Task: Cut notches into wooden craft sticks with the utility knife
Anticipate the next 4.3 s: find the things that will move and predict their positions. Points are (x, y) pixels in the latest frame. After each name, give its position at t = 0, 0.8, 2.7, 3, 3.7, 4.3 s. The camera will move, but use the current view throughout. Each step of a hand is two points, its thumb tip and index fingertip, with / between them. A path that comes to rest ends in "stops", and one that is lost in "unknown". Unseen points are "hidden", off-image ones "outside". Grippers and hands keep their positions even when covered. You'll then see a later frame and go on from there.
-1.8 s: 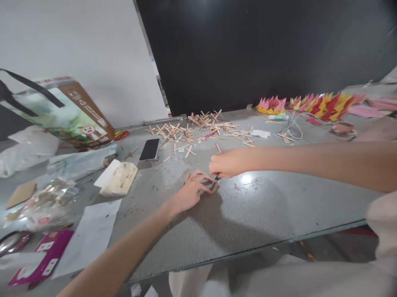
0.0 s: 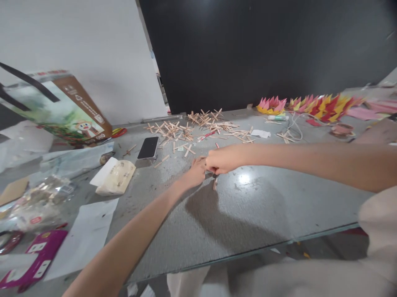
wooden craft stick: (215, 181) (210, 184) hidden hidden (209, 189) (213, 185)
left hand: (203, 172)/(215, 169) (191, 193)/(210, 194) unknown
right hand: (220, 170)/(221, 176) (219, 173)/(216, 178) (217, 174)/(217, 181) (216, 174)/(218, 180) stops

